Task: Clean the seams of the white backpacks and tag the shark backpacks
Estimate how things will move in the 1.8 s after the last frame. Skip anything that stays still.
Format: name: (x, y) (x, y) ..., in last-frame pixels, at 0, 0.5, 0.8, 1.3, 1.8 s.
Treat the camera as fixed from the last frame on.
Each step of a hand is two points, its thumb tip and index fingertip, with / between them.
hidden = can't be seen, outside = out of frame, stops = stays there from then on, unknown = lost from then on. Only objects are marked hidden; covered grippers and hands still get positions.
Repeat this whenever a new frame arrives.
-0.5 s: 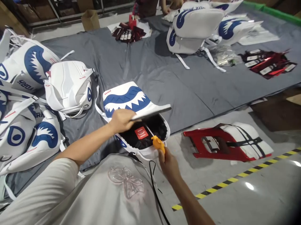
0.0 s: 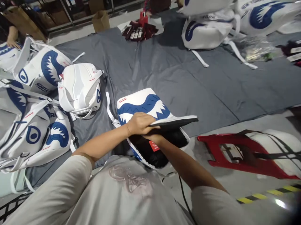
white shark backpack: (148, 125) (140, 122) (134, 120) (140, 122) (140, 123)
orange-handled tool: (174, 153) (178, 154) (180, 154) (160, 137) (167, 150)
left hand: (161, 129)/(155, 126) (149, 122)/(144, 127) (134, 110)/(134, 117) (142, 118)/(140, 122) (145, 123)/(142, 125)

